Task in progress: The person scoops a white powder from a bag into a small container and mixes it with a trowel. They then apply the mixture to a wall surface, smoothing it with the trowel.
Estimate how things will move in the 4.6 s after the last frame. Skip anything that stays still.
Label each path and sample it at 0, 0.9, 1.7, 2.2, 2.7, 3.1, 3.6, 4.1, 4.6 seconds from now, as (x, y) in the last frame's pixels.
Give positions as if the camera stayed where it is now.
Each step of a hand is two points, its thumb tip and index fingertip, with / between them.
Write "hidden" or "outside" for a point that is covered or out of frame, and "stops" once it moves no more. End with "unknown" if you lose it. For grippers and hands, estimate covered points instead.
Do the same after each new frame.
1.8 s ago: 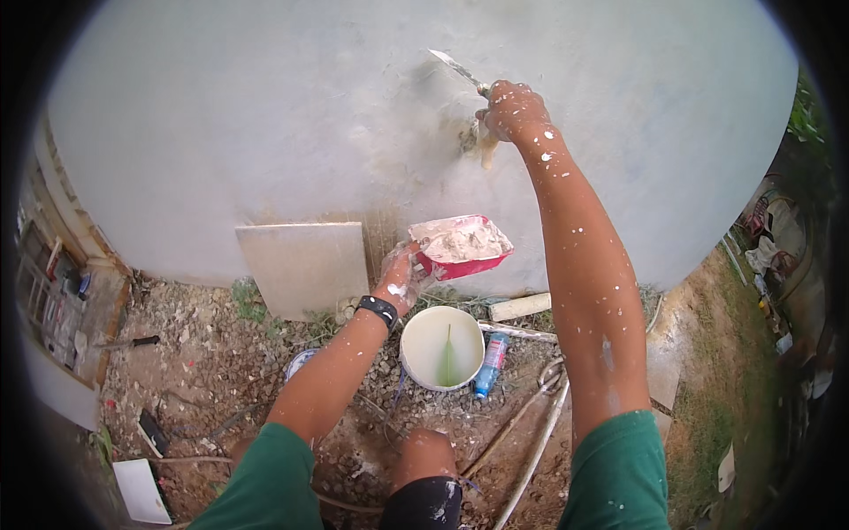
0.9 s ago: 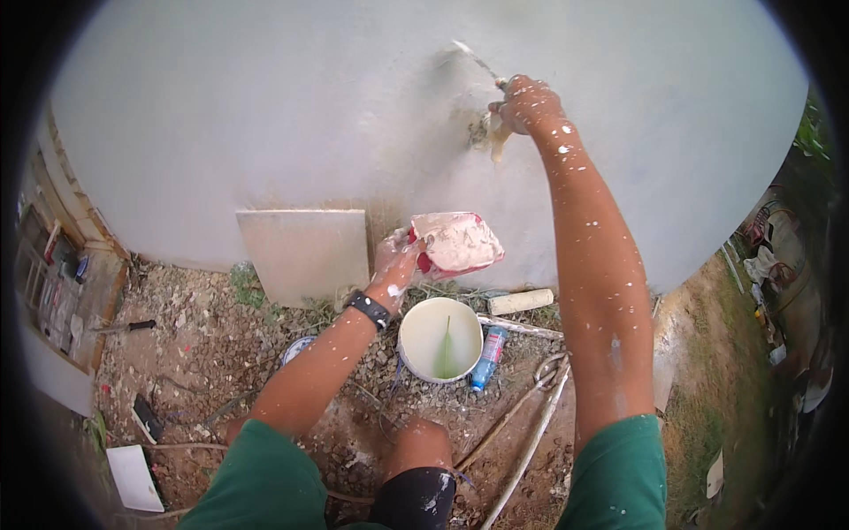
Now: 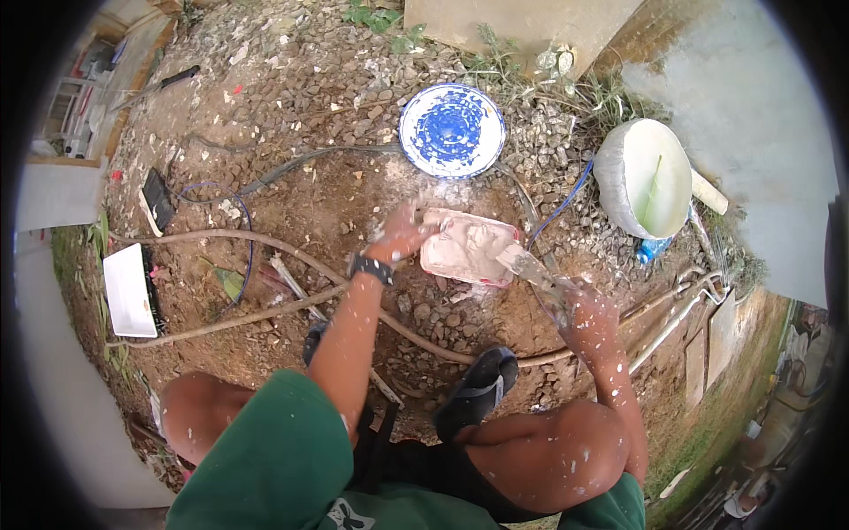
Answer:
red plastic container of putty: (470, 248) (452, 244) (458, 236) (452, 230) (450, 227) (447, 225) (449, 224) (452, 225) (457, 229)
metal putty knife: (543, 280) (497, 289) (485, 258) (462, 225) (454, 226) (448, 224) (453, 229) (460, 226) (497, 234)
left hand: (444, 234)/(432, 192) (351, 262)/(372, 218) (413, 227)/(407, 225) (409, 225)/(408, 223) (405, 227)/(408, 222) (403, 226)/(405, 222) (404, 231)/(406, 224) stops
right hand: (557, 305)/(559, 284) (512, 309)/(505, 288) (499, 270)/(492, 256) (472, 246)/(472, 243) (464, 245)/(465, 240) (453, 244)/(459, 240) (466, 243)/(468, 235) (475, 236)/(475, 231) (506, 247)/(506, 239)

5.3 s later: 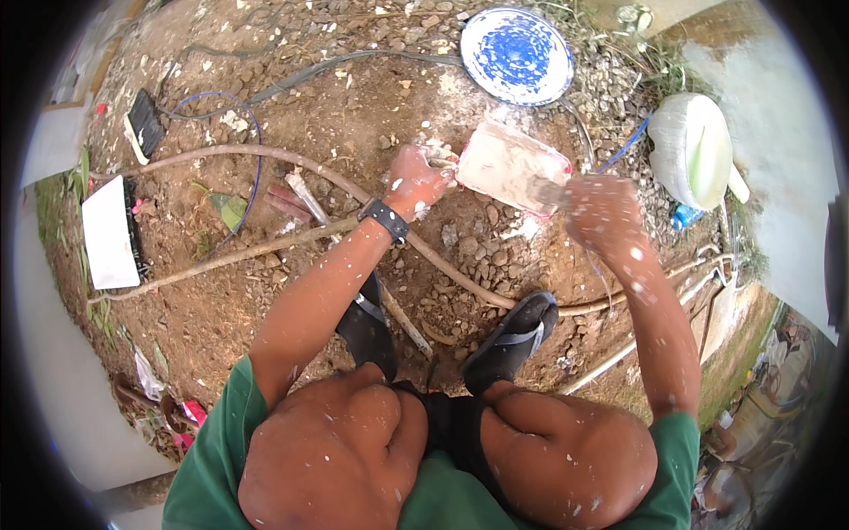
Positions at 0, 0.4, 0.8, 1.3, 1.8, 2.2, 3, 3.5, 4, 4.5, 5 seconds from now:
red plastic container of putty: (513, 168) (519, 179) (522, 190) (524, 190) (523, 188) (522, 188) (525, 195) (533, 204) (544, 216) (547, 219) (550, 225)
metal putty knife: (557, 195) (573, 182) (554, 192) (547, 191) (544, 188) (537, 187) (553, 190) (554, 188) (569, 212) (554, 205) (552, 222)
left hand: (453, 169)/(451, 162) (475, 202)/(468, 197) (483, 224)/(476, 218) (487, 224)/(482, 218) (481, 223)/(477, 215) (487, 222)/(479, 216) (490, 232)/(485, 227) (514, 243)/(508, 253) (528, 271)/(522, 272) (516, 255)/(505, 253) (518, 272)/(514, 274)
right hand: (586, 202)/(587, 201) (588, 197)/(587, 189) (569, 211)/(570, 210) (565, 204)/(568, 201) (560, 202)/(562, 199) (555, 197)/(559, 191) (565, 197)/(569, 195) (564, 203)/(567, 202) (575, 224)/(575, 220) (568, 210)/(569, 218) (555, 240)/(555, 236)

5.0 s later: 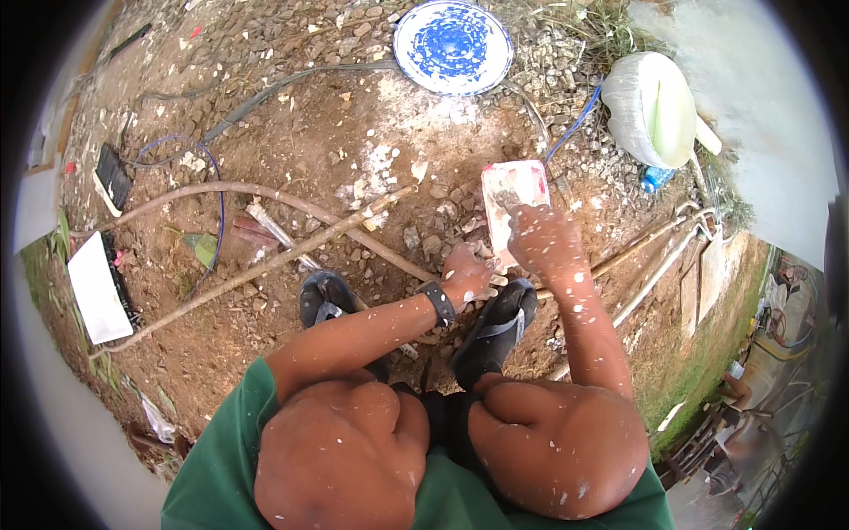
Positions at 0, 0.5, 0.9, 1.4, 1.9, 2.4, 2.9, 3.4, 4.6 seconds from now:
red plastic container of putty: (516, 209) (517, 211) (517, 212) (518, 211) (516, 212) (522, 218) (529, 223) (537, 243) (540, 239)
metal putty knife: (513, 207) (527, 210) (533, 196) (529, 210) (517, 208) (521, 218) (544, 235) (538, 251) (580, 186)
left hand: (492, 261)/(488, 264) (502, 264)/(500, 261) (507, 267)/(504, 262) (505, 260)/(503, 256) (464, 186)/(462, 173) (480, 201)/(471, 198) (487, 224)/(474, 221) (490, 269)/(488, 265) (500, 277)/(490, 263)
right hand: (520, 224)/(520, 220) (543, 218)/(545, 215) (538, 210)/(542, 207) (542, 229)/(544, 229) (536, 227)/(534, 226) (533, 237)/(538, 229) (551, 254)/(549, 244) (543, 270)/(539, 255) (585, 183)/(581, 192)

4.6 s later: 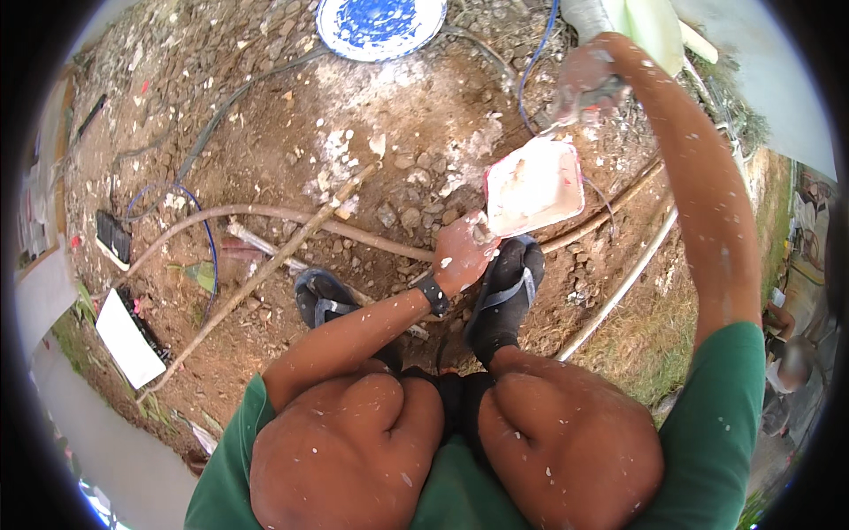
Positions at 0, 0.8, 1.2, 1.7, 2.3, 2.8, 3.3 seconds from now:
red plastic container of putty: (533, 187) (528, 197) (533, 184) (535, 182) (546, 198) (545, 173) (536, 151)
metal putty knife: (564, 119) (554, 266) (575, 243) (578, 271) (577, 213) (585, 191) (580, 185)
left hand: (497, 237)/(484, 224) (494, 227)/(496, 235) (499, 212)/(503, 220) (492, 212)/(489, 214) (507, 245)/(505, 151) (514, 213)/(503, 124) (484, 187)/(499, 104)
right hand: (568, 114)/(568, 125) (559, 295)/(557, 275) (573, 262)/(561, 258) (584, 290)/(575, 285) (598, 229)/(593, 219) (601, 200)/(598, 200) (595, 205)/(591, 206)

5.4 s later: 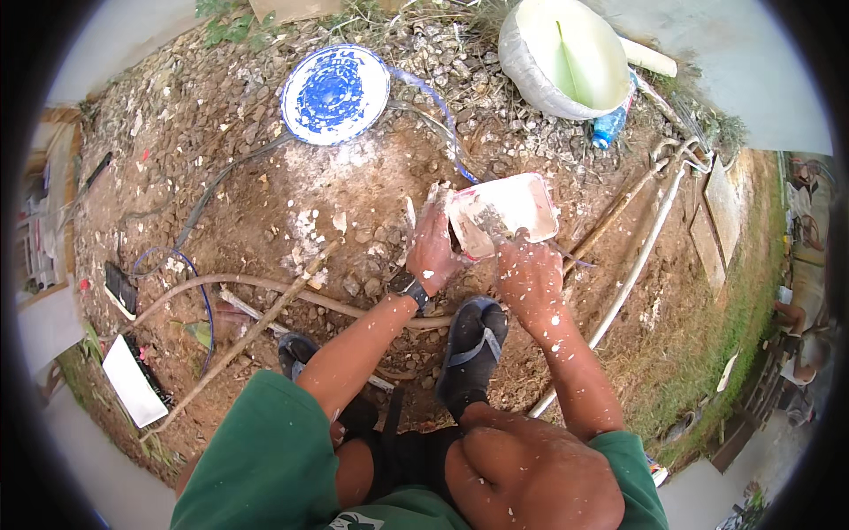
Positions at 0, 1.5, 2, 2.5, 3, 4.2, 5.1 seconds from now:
metal putty knife: (501, 235) (531, 212) (549, 207) (537, 229) (545, 234) (549, 268) (520, 231)
left hand: (472, 254)/(446, 194) (479, 256)/(449, 205) (471, 256)/(455, 209) (475, 256)/(458, 210) (478, 258)/(456, 207) (479, 255)/(447, 204) (471, 257)/(453, 207)
right hand: (510, 257)/(504, 237) (536, 235)/(535, 225) (558, 210)/(556, 201) (537, 235)/(543, 225) (558, 241)/(542, 236) (566, 272)/(544, 277) (530, 230)/(547, 224)

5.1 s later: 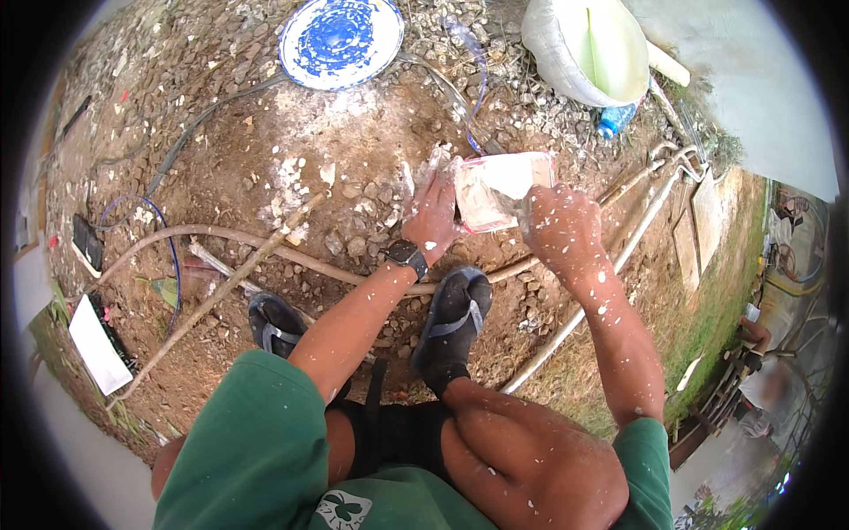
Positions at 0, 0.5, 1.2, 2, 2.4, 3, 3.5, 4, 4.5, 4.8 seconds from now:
red plastic container of putty: (503, 191) (507, 191) (509, 192) (506, 196) (506, 190) (506, 190) (515, 188) (496, 184) (532, 179) (518, 169)
metal putty knife: (520, 209) (520, 208) (538, 201) (538, 278) (529, 254) (568, 192) (534, 204) (516, 222) (504, 229) (483, 215)
left hand: (460, 229)/(448, 176) (464, 223)/(457, 180) (466, 224)/(456, 177) (477, 230)/(449, 171) (479, 227)/(448, 170) (474, 228)/(450, 171) (492, 227)/(474, 161) (458, 217)/(502, 135) (513, 215)/(555, 148) (499, 192)/(553, 136)
right hand: (531, 210)/(549, 206) (515, 202)/(535, 196) (543, 203)/(552, 197) (544, 316)/(543, 296) (540, 271)/(530, 262) (578, 201)/(580, 183) (548, 220)/(550, 201) (529, 250)/(540, 232) (504, 253)/(517, 233) (480, 244)/(498, 227)

